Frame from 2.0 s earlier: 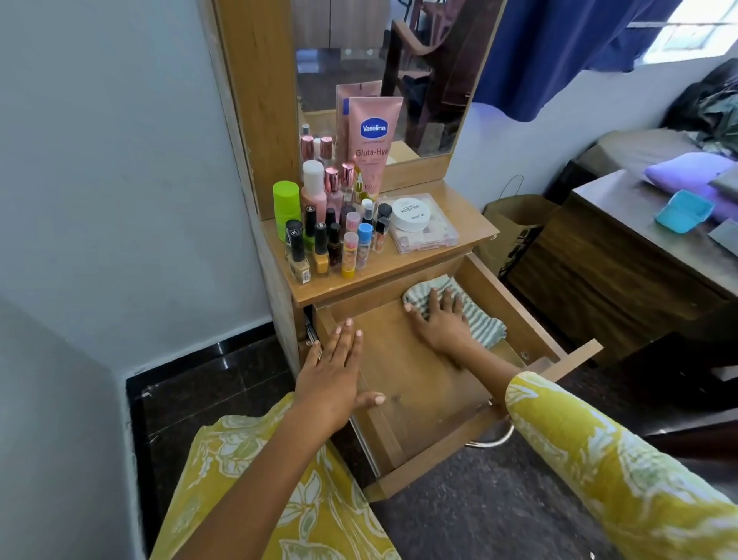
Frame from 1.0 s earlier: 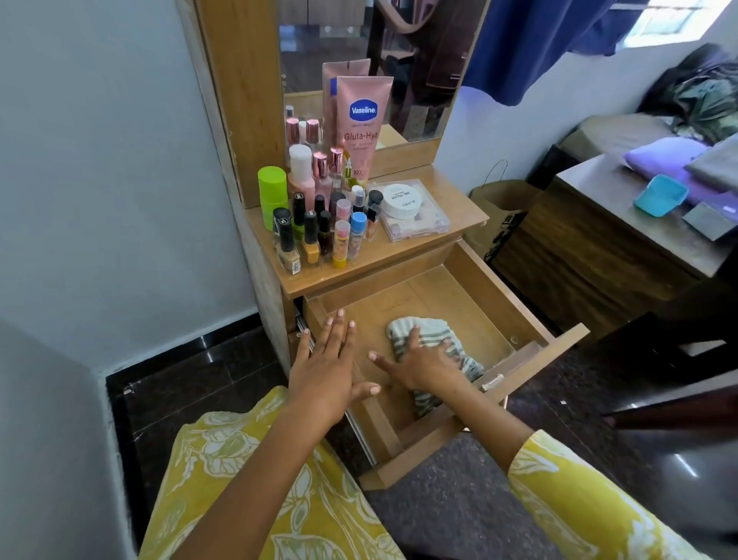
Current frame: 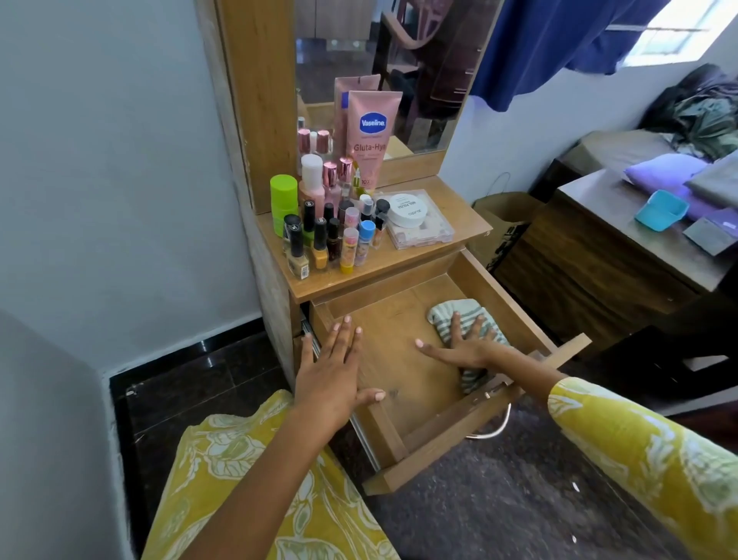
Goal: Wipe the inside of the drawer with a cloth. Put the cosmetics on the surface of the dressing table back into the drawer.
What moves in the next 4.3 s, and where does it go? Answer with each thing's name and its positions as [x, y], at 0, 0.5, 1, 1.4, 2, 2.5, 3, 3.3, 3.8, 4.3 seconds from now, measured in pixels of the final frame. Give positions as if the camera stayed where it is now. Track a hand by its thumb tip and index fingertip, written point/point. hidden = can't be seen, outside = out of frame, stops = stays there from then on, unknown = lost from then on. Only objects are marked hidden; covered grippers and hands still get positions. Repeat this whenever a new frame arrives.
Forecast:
green and white striped cloth: [469, 335] [455, 303] [456, 313] [456, 331] [515, 235] [464, 201] stops
left hand: [383, 383]/[358, 319] [382, 383]/[359, 319] [382, 386]/[358, 320] [382, 384]/[361, 318] [422, 294]/[412, 243] [414, 295]/[404, 245] [409, 296]/[402, 247] [407, 293]/[402, 245] [371, 320]/[369, 285] [297, 249]/[280, 214]
right hand: [415, 347]/[456, 314] [405, 328]/[429, 287] [421, 319]/[439, 290] [450, 339]/[442, 307] [531, 226]/[514, 221] [444, 198]/[441, 196] [451, 210]/[443, 199] [459, 249]/[452, 229] [403, 330]/[386, 309] [347, 287]/[333, 274]

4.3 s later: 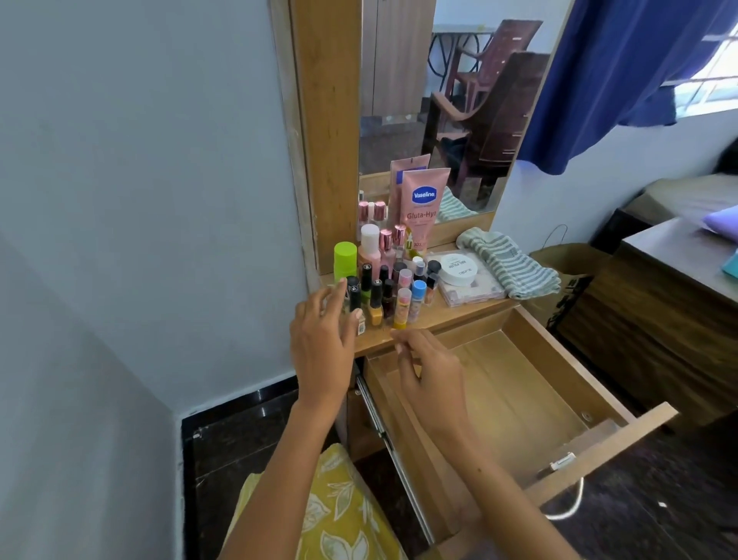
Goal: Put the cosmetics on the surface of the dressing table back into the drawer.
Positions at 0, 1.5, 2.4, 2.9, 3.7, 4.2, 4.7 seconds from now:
beige nail polish with black cap: [356, 313] [393, 371] stops
mustard nail polish with black cap: [376, 306] [376, 306] [380, 302] [426, 367] [402, 373] stops
dark glitter nail polish with wide cap: [352, 289] [352, 289] [352, 289] [352, 289] [353, 290] [391, 345] [430, 366]
left hand: [356, 310]/[343, 279] [360, 315]/[357, 287] [386, 298]/[372, 293] [402, 335]/[390, 319] [355, 308]/[347, 275] [397, 346]/[394, 331] [378, 340]/[379, 329]
right hand: [402, 346]/[389, 334] [406, 381]/[395, 379] [410, 348]/[411, 341] [417, 369]/[419, 358] [426, 381]/[422, 362] [398, 365]/[404, 338] [425, 377]/[428, 360]

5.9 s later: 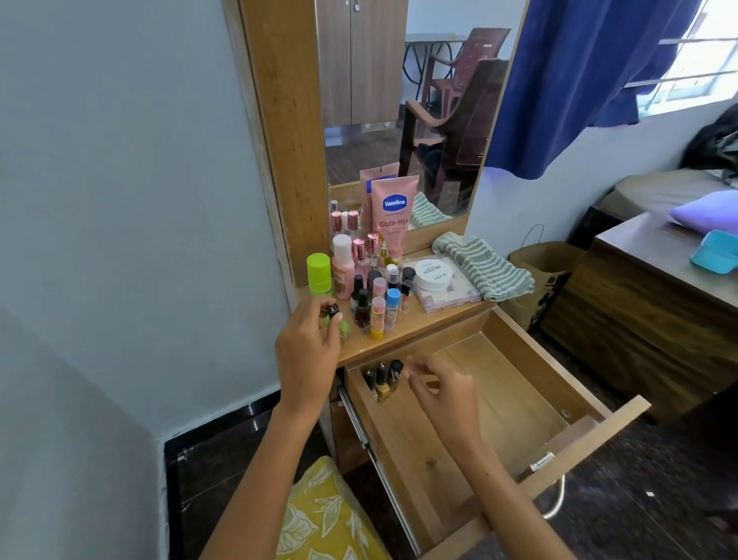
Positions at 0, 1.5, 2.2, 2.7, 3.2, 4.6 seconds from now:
green nail polish with black cap: [338, 321] [406, 372] stops
dark maroon nail polish with black cap: [362, 309] [362, 309] [360, 312] [392, 369] [386, 401] [382, 401]
black nail polish with pale label: [357, 290] [357, 290] [357, 290] [357, 290] [357, 290] [383, 361]
left hand: [340, 317]/[333, 302] [363, 380]/[352, 333] [358, 310]/[353, 287] [391, 366]/[389, 351] [343, 347]/[346, 331] [398, 360]/[392, 337]
right hand: [407, 371]/[407, 361] [418, 376]/[411, 368] [418, 369]/[409, 359] [378, 376]/[379, 359] [390, 404]/[386, 400] [386, 369]/[385, 362]

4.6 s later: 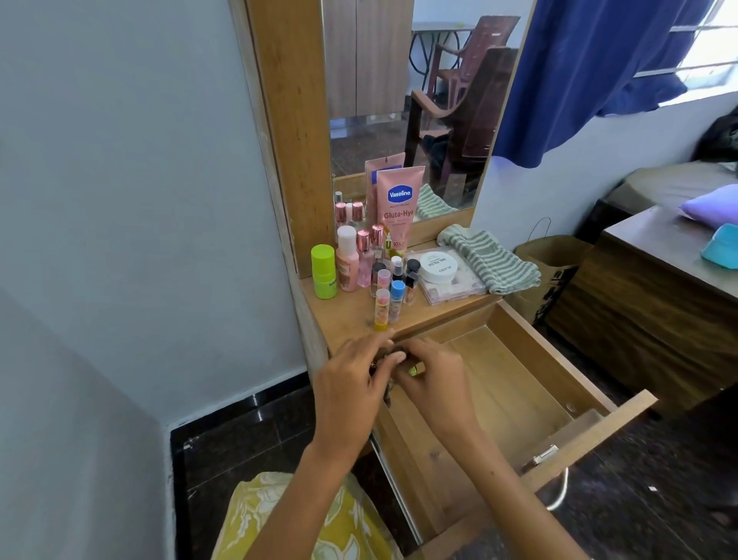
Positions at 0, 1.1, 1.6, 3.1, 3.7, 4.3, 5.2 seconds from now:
black nail polish with pale label: [386, 353] [397, 392] stops
nail polish with wide grey cap: [413, 270] [413, 270] [419, 273] [414, 390] stops
pink and yellow lip balm: [382, 309] [382, 309] [382, 309] [382, 309] [379, 307] [350, 309] [351, 307]
lip balm with blue cap: [395, 300] [395, 300] [395, 300] [395, 300] [395, 300] [388, 296] [371, 302]
left hand: [401, 352]/[396, 329] [376, 371]/[368, 322] [378, 374]/[368, 324] [386, 347]/[360, 312] [382, 317]/[369, 313] [356, 321]/[345, 315] [358, 326]/[341, 311]
right hand: [390, 362]/[388, 354] [436, 315]/[435, 307] [427, 280]/[421, 261] [427, 373]/[423, 356] [415, 392]/[422, 364] [380, 313]/[389, 305] [372, 323]/[376, 307]

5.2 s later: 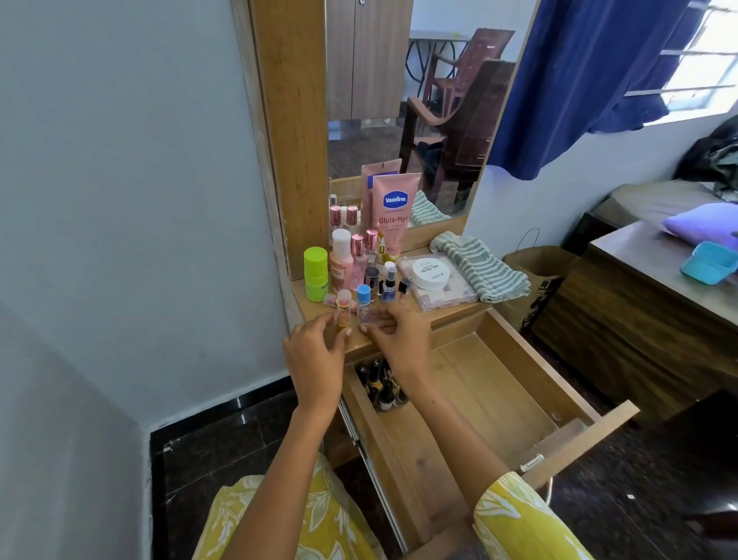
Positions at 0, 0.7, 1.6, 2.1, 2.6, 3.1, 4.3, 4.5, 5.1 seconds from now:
dark nail polish with white cap: [390, 274] [390, 274] [390, 274] [390, 274] [390, 280] [419, 310] [415, 384] stops
pale pink nail polish with dark cap: [371, 279] [371, 279] [371, 279] [371, 279] [371, 279] [371, 279] [371, 279] [371, 279] [407, 265]
small clear vial with black cap: [402, 292] [402, 292] [412, 307] [407, 295] stops
left hand: [349, 330]/[333, 314] [369, 381]/[346, 355] [368, 375]/[345, 358] [368, 375]/[344, 359] [368, 377]/[343, 360] [359, 380]/[343, 356] [357, 377]/[343, 357] [358, 386]/[343, 361] [368, 372]/[349, 336]
right hand: [364, 327]/[369, 312] [381, 294]/[408, 282] [403, 313]/[400, 298] [404, 302]/[413, 288] [395, 268]/[385, 255] [430, 314]/[437, 305] [407, 272]/[399, 264] [394, 269]/[371, 260] [415, 272]/[407, 258]

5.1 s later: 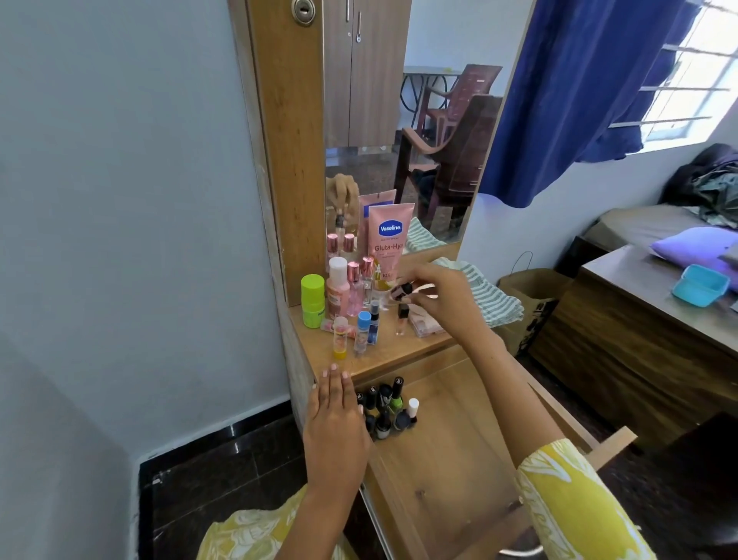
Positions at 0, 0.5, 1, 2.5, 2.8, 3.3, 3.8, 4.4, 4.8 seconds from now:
pale pink nail polish with dark cap: [401, 291] [442, 386] [409, 386] hidden [406, 387] stops
pink and yellow lip balm: [340, 338] [340, 338] [340, 338] [353, 368] [386, 407] [384, 440] stops
lip balm with blue cap: [362, 333] [362, 333] [362, 333] [362, 333] [362, 333] [362, 333] [362, 333] [371, 352] [412, 424]
left hand: [363, 399]/[345, 363] [361, 400]/[345, 366] [359, 406]/[343, 372] [355, 370]/[361, 348] [392, 404]/[383, 360] [346, 408]/[339, 362] [354, 404]/[345, 357] stops
right hand: [409, 298]/[401, 284] [444, 390]/[440, 370] [415, 396]/[408, 385] [379, 402]/[389, 379] [381, 412]/[381, 409] [384, 442]/[383, 436] [402, 405]/[396, 399] [374, 359]/[382, 354] [412, 427]/[408, 413]

